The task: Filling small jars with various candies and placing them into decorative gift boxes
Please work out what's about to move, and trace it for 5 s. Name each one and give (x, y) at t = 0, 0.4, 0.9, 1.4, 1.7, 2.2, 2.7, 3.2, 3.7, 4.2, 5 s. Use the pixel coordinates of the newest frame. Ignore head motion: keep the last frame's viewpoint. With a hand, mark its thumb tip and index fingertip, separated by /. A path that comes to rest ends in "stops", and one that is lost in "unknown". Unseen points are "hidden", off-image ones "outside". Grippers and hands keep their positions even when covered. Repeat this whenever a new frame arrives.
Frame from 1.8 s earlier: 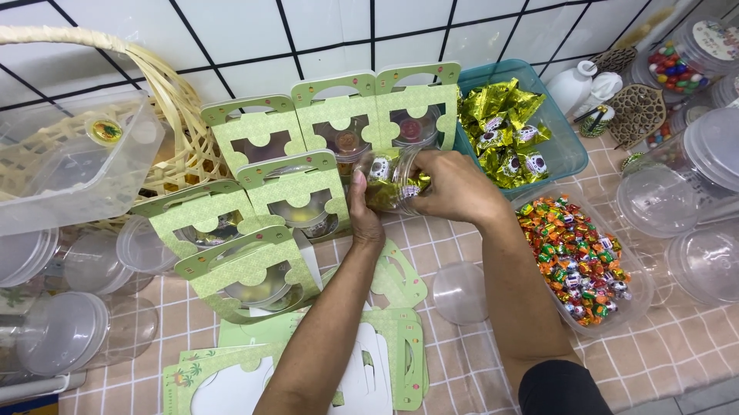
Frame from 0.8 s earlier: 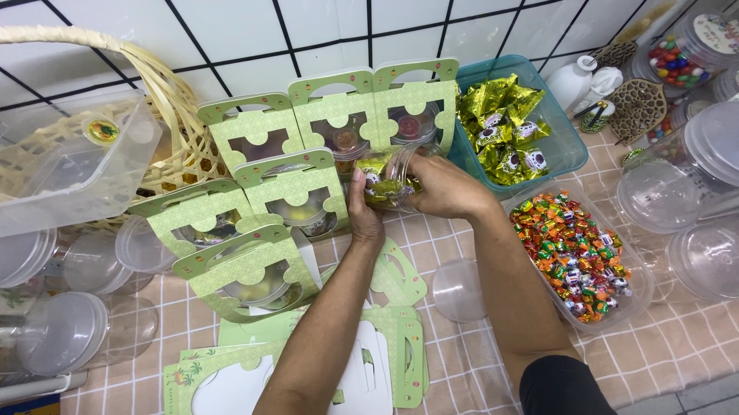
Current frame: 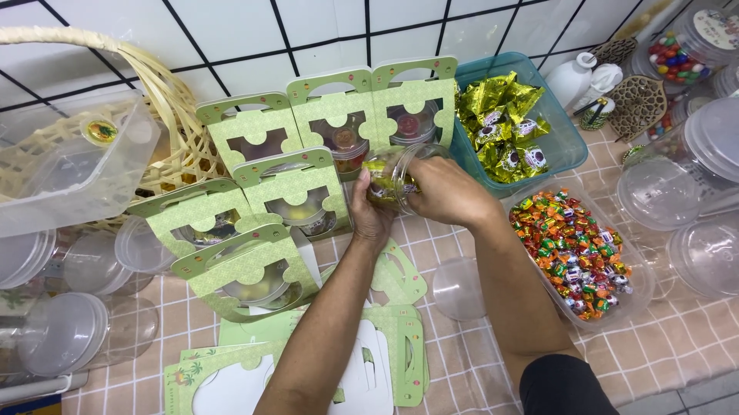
small clear plastic jar: (390, 178) (389, 179) (386, 181) (386, 180) (386, 179) (394, 181) (405, 174) (409, 180) (415, 185) (414, 185) (423, 195)
gold foil wrapped candy: (390, 182) (390, 182) (387, 187) (390, 183) (406, 173) (408, 163) (408, 171) (406, 181) (408, 192) (396, 191) (412, 209)
left hand: (361, 169)/(382, 159) (359, 167)/(378, 156) (354, 166)/(371, 155) (352, 169)/(366, 157) (349, 171)/(364, 160) (376, 172)/(388, 154) (419, 201)/(366, 146) (431, 212)/(370, 151) (439, 218)/(373, 154) (439, 216)/(378, 159) (452, 226)/(413, 168)
right hand: (408, 198)/(403, 182) (398, 196)/(392, 177) (394, 207)/(396, 192) (403, 200)/(396, 183) (416, 194)/(405, 159) (417, 180)/(410, 149) (414, 188)/(413, 158) (416, 186)/(400, 170) (416, 204)/(403, 194) (398, 196)/(389, 181) (409, 207)/(407, 202)

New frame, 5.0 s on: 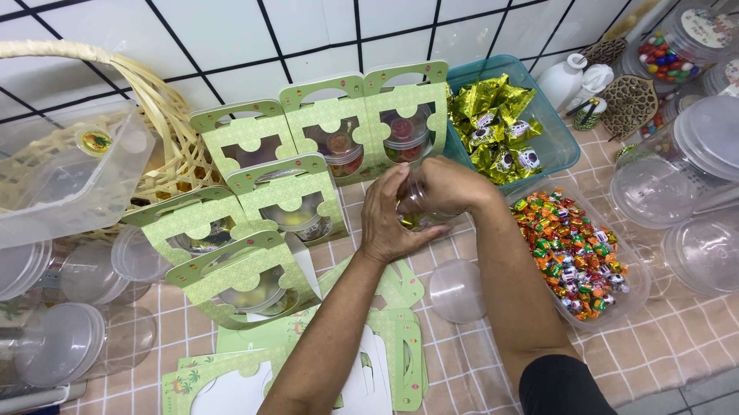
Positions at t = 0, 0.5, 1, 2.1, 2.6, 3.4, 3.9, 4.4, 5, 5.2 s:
small clear plastic jar: (418, 198) (381, 179) (381, 181) (399, 183) (409, 197) stops
gold foil wrapped candy: (408, 212) (382, 197) (382, 195) (399, 186) hidden hidden hidden hidden hidden hidden
gold foil wrapped candy: hidden (418, 193) hidden (435, 144) (401, 164) (402, 164) (400, 173) (405, 177) (405, 180) (409, 185)
left hand: (448, 228)/(407, 171) (400, 193)/(336, 158) (399, 193)/(333, 156) (421, 204)/(377, 174) (395, 172)/(398, 187) (410, 180)/(397, 167) (418, 182)/(394, 160) (419, 187)/(400, 165) (415, 186)/(402, 168) (415, 191)/(410, 170)
right hand: (405, 210)/(403, 205) (434, 163)/(424, 152) (423, 198)/(423, 190) (443, 149)/(433, 122) (429, 186)/(407, 157) (418, 176)/(414, 143) (419, 174)/(414, 163) (423, 175)/(418, 161) (424, 169)/(420, 139) (425, 170)/(419, 141)

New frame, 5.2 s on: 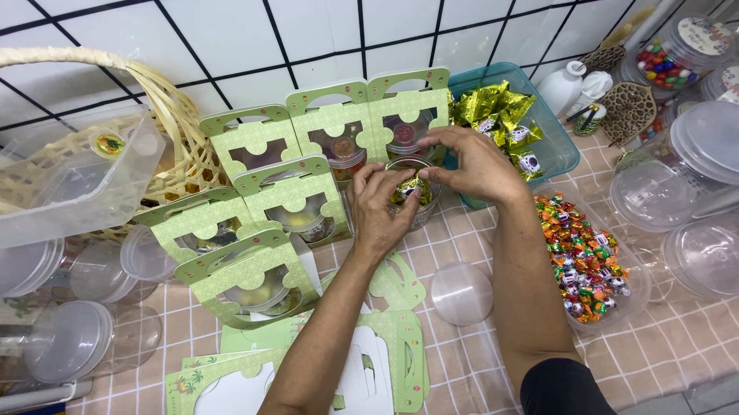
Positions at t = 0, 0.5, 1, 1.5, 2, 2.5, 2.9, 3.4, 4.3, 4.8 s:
small clear plastic jar: (412, 197) (412, 197) (412, 199) (409, 206) (410, 206) (413, 207) (415, 206) (417, 206) (418, 215) (418, 215)
gold foil wrapped candy: (411, 188) (414, 187) (414, 197) (409, 194) (414, 198) (418, 205) (418, 204) (422, 209) stops
gold foil wrapped candy: hidden hidden hidden hidden hidden hidden hidden (480, 138) (422, 166) (416, 167)
left hand: (417, 194)/(412, 174) (413, 196)/(412, 177) (415, 207)/(420, 190) (421, 219)/(419, 224) (418, 241)/(423, 223) (420, 246)/(426, 229) (428, 247)/(429, 228) (444, 228)/(433, 217) (408, 150)/(403, 177) (391, 150)/(391, 183)
right hand: (426, 173)/(421, 145) (452, 158)/(445, 125) (433, 170)/(423, 162) (432, 189)/(424, 181) (460, 156)/(473, 133) (445, 169)/(461, 138) (444, 171)/(462, 137) (470, 147)/(465, 134) (427, 179)/(438, 167) (419, 189)/(421, 130)

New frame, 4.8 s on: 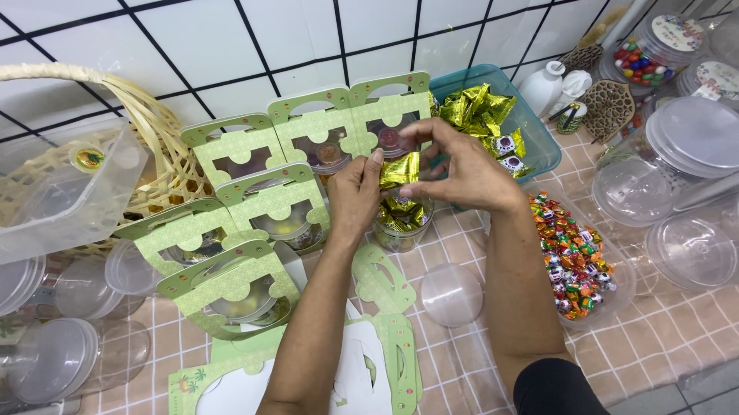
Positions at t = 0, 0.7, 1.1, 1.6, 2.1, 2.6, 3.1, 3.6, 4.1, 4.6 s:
gold foil wrapped candy: (400, 171) (403, 154) (404, 160) (406, 170) (410, 169) (412, 179) (410, 180) (413, 181) (410, 172) (412, 180)
left hand: (375, 155)/(377, 187) (404, 163)/(405, 156) (402, 162)/(402, 178) (430, 185)/(417, 187) (426, 185)/(413, 173) (430, 186)/(416, 154) (426, 190)/(412, 159) (426, 192)/(404, 139) (421, 171)/(410, 146) (396, 160)/(398, 161)
right hand: (403, 193)/(402, 134) (415, 144)/(411, 144) (420, 145)/(419, 156) (416, 142)/(413, 153) (423, 136)/(430, 160) (408, 147)/(414, 155) (406, 157)/(414, 157) (410, 157)/(416, 160) (408, 152)/(412, 155) (406, 164)/(410, 161)

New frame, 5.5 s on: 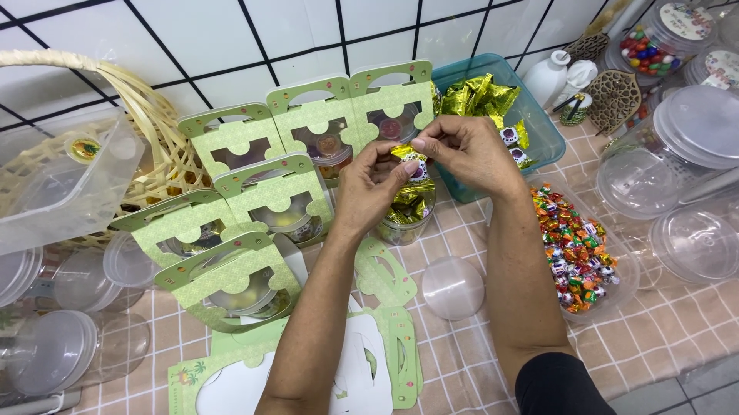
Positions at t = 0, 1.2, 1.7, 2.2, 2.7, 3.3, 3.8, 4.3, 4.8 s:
gold foil wrapped candy: (412, 165) (407, 169) (407, 170) (402, 152) (402, 172) (404, 183) (414, 193) (418, 201) (425, 208)
left hand: (414, 161)/(402, 145) (403, 160)/(394, 158) (402, 160)/(395, 158) (390, 151)/(380, 145) (413, 177)/(400, 153) (414, 190)/(396, 178) (419, 206)/(407, 197) (416, 211)/(406, 205) (417, 212)/(414, 207)
right hand: (413, 140)/(414, 144) (429, 147)/(427, 142) (420, 173)/(423, 173) (413, 169)/(406, 140) (416, 179)/(401, 158) (429, 174)/(405, 156) (430, 183)/(403, 160) (429, 185)/(404, 166) (428, 180)/(405, 168)

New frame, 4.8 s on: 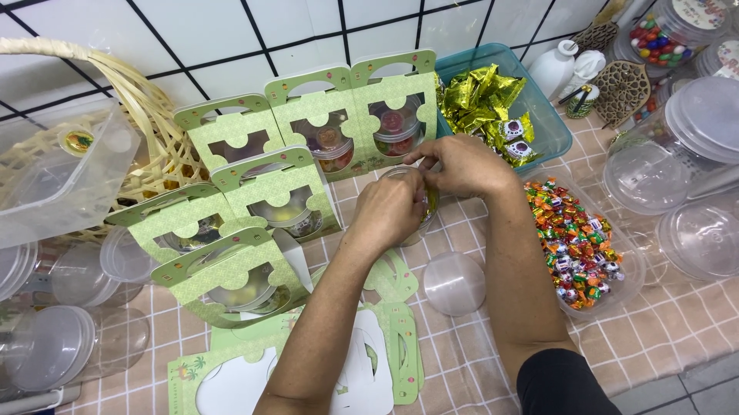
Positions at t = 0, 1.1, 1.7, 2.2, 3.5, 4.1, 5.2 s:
small clear plastic jar: (408, 206) (405, 209) (404, 210) (407, 217) (407, 212) (407, 215) (404, 221)
gold foil wrapped candy: (427, 202) (425, 215) (421, 217) (417, 218) (418, 221) (419, 225) (410, 226)
left hand: (420, 206)/(416, 201) (416, 220)/(415, 221) (424, 215)/(414, 224) (423, 181)/(424, 184) (402, 222)/(402, 220) (420, 208)/(414, 192) (433, 168)/(408, 141)
right hand: (431, 174)/(407, 161) (425, 176)/(409, 167) (424, 178)/(407, 167) (428, 136)/(460, 101) (431, 149)/(452, 123) (433, 131)/(460, 113) (413, 151)/(414, 131)

